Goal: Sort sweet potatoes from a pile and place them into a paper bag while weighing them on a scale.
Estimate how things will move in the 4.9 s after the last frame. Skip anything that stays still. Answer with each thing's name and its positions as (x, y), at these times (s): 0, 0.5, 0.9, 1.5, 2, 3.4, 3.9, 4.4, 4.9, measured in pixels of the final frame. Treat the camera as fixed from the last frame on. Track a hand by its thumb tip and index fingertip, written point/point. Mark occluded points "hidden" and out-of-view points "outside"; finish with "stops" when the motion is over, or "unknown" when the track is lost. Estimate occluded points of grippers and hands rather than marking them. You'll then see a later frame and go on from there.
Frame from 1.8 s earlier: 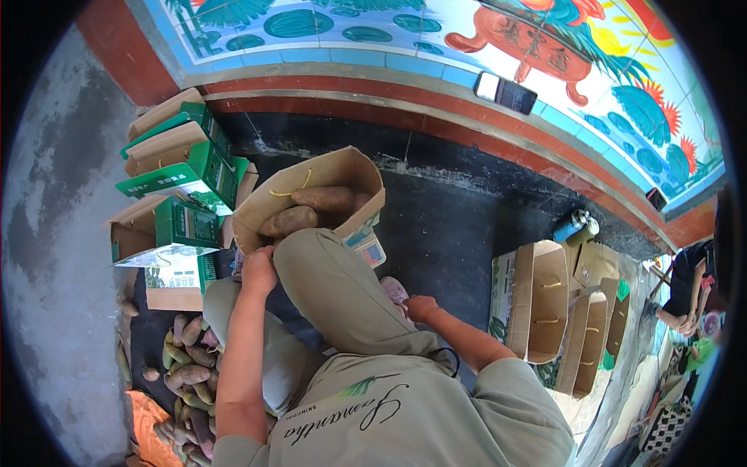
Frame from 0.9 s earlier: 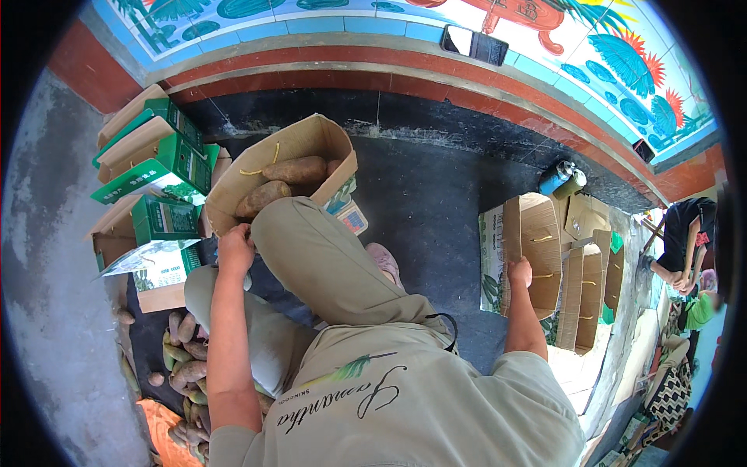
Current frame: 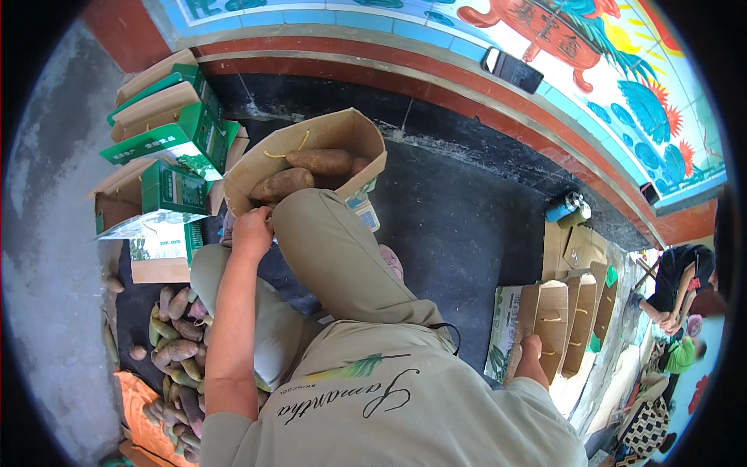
green cardboard bag of sweet potatoes: (306, 170) (307, 170) (306, 171) (305, 176) (304, 175) (338, 181) (474, 213) (516, 244) (513, 242)
cardboard bag with yellow handles: (531, 330) (545, 322) stops
left hand: (274, 224)/(271, 213) (266, 223)/(268, 218) (244, 229)/(249, 222) (225, 234)/(231, 227) (279, 216)/(272, 208) (324, 216)/(326, 218) (468, 251)/(466, 250) (418, 177)/(422, 169) (233, 175)/(228, 160)
right hand: (527, 344)/(532, 340) (510, 264)/(522, 248) (458, 238)/(460, 228) (435, 231)/(434, 224) (380, 180)/(376, 170) (367, 145)/(365, 144) (504, 182)/(504, 182) (516, 212)/(522, 203) (436, 247)/(438, 239)

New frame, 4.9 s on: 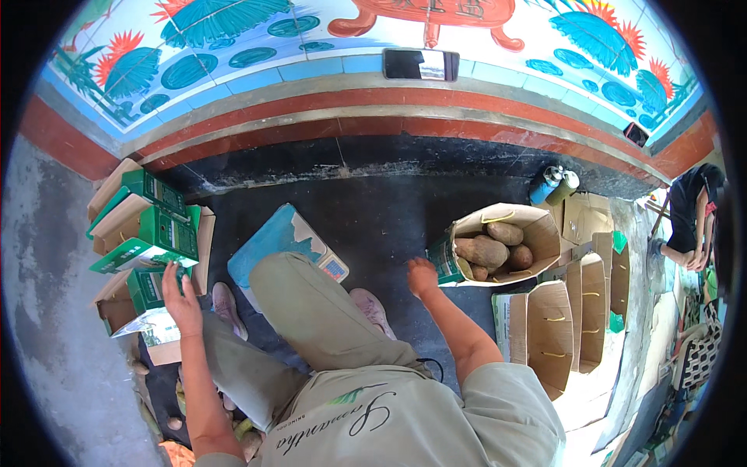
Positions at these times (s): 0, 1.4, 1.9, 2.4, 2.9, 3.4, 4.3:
green cardboard bag of sweet potatoes: (495, 246) (503, 255) (528, 251) (521, 254) stops
cardboard bag with yellow handles: (537, 334) (537, 334) (537, 334) (531, 343) (536, 350) (549, 347) (261, 164)
left hand: (184, 278)/(177, 266) (177, 285)/(171, 278) (175, 289)/(170, 281) (183, 288)/(178, 281) (184, 300)/(181, 292) (185, 303)/(182, 297) (181, 311)/(176, 305)
right hand: (413, 275)/(413, 266) (438, 277)/(444, 262) (488, 277)/(486, 266) (529, 304)/(541, 295) (529, 353)/(538, 349) (571, 332)/(579, 332) (313, 221)/(307, 213)

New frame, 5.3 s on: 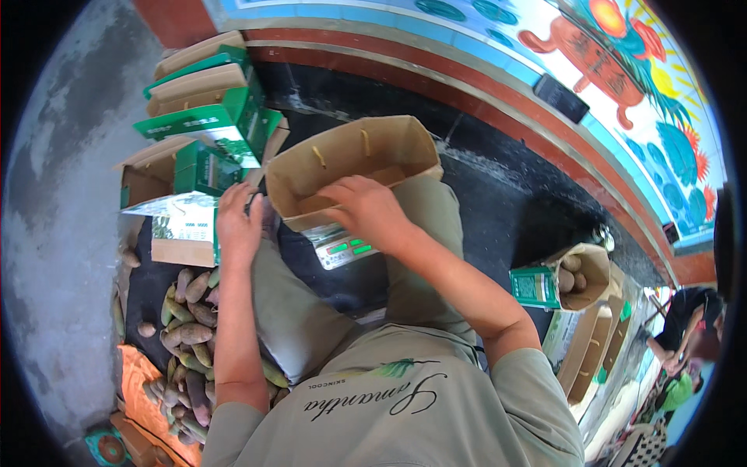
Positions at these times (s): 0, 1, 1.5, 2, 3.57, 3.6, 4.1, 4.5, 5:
cardboard bag with yellow handles: (353, 173) (355, 177) (355, 177) (355, 177) (355, 177) (355, 177) (354, 172) (356, 173) (364, 159)
left hand: (260, 199)/(254, 190) (260, 193)/(255, 188) (265, 191)/(260, 184) (269, 193)/(262, 186) (232, 195)/(229, 186) (221, 197)/(217, 187) (258, 340)/(243, 334) (307, 373)/(300, 365) (310, 372)/(293, 364)
right hand: (333, 215)/(327, 194) outside outside (368, 255)/(373, 253) (384, 245)/(390, 242) (384, 243)/(390, 241) (376, 203)/(373, 189) (374, 204)/(369, 199) (382, 196)/(377, 186)

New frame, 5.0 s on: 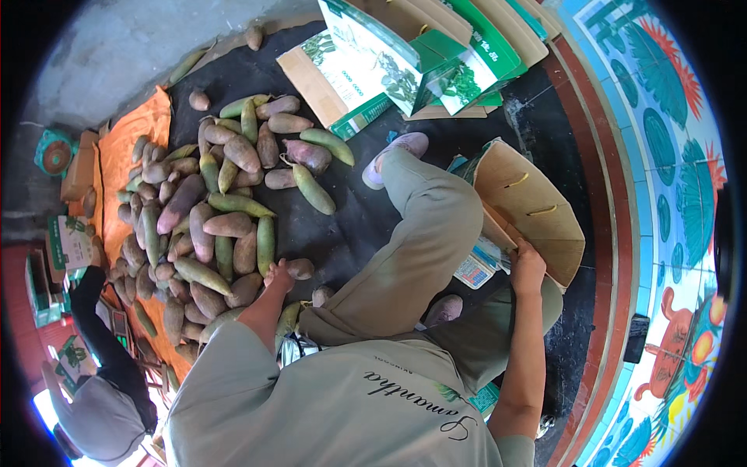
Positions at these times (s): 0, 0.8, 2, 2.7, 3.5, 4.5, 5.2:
cardboard bag with yellow handles: (525, 212) (521, 211) (515, 205) (513, 200) (518, 208) (528, 208) (526, 209)
brown sweet potato: (298, 269) (288, 270) (484, 128) (493, 187) hidden (533, 233) (533, 233)
left hand: (290, 279)/(284, 259) (300, 284)/(311, 265) (494, 147)/(484, 100) (501, 210)/(500, 176) (402, 144)/(404, 130) (224, 237)/(217, 213) (240, 229)/(229, 219)
right hand: (514, 254)/(519, 244) (511, 256)/(517, 246) (508, 239)/(508, 236) (505, 239)/(506, 235) (517, 242)/(517, 239) (571, 269)/(579, 259) (563, 269)/(568, 263)

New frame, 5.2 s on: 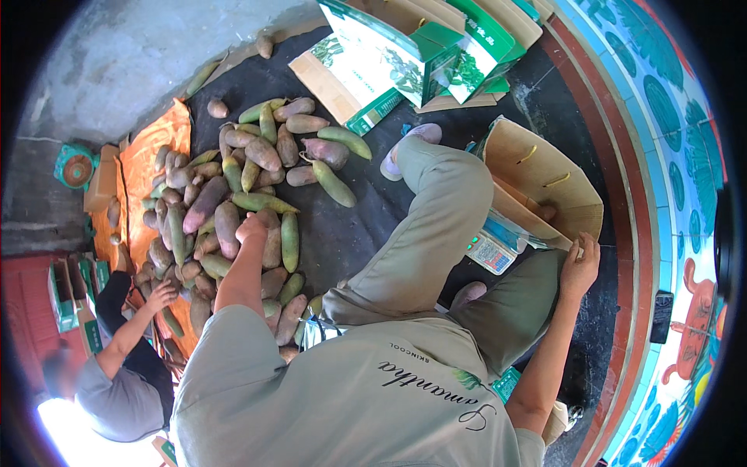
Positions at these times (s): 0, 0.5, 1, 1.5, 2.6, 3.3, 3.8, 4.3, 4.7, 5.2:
oblong brown sweet potato: (260, 222) (281, 217) (381, 97) (523, 172) hidden hidden hidden hidden hidden hidden
plump brown sweet potato: hidden hidden hidden hidden hidden hidden hidden (290, 268) (289, 262) (298, 248)
left hand: (264, 227)/(253, 219) (287, 221)/(275, 223) (369, 112)/(354, 106) (520, 179)/(512, 151) (360, 142)/(352, 141) (297, 246)/(290, 226) (294, 247)/(284, 225) (304, 266)/(290, 243) (304, 265)/(296, 234) (311, 263)/(298, 231)
right hand: (581, 242)/(585, 235) (579, 242)/(582, 236) (536, 224)/(539, 218) (525, 218)/(526, 214) (524, 218)/(526, 214) (532, 221)/(533, 216) (530, 222)/(532, 216) (530, 224)/(532, 219) (524, 216)/(526, 210) (526, 217)/(528, 215)

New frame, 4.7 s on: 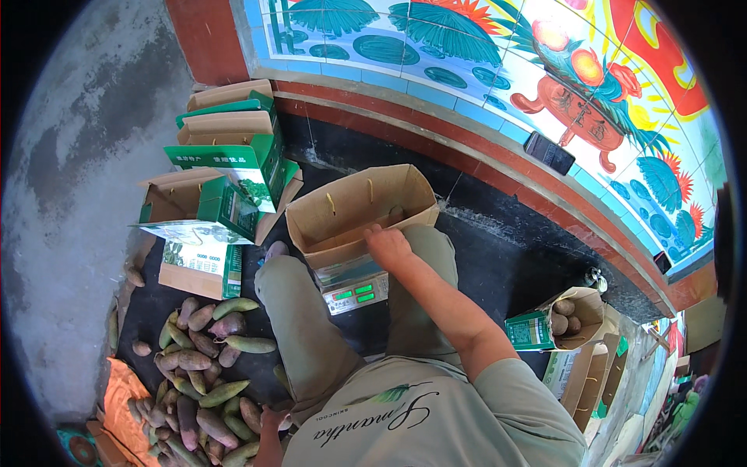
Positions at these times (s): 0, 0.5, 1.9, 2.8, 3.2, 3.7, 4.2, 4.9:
plump brown sweet potato: (282, 417) (276, 402) (328, 216) (335, 246) (358, 225) stops
left hand: (293, 410)/(270, 394) (293, 405)/(266, 391) (336, 230)/(312, 200) (349, 251)/(338, 233) (358, 226)/(353, 220) (256, 280)/(251, 276) (300, 393)/(290, 386) (303, 382)/(293, 365)
right hand: (377, 243)/(375, 238) (380, 242)/(380, 239) (373, 243)/(372, 240) (371, 251)/(371, 247) (380, 246)/(379, 242) (383, 246)/(385, 240) stops

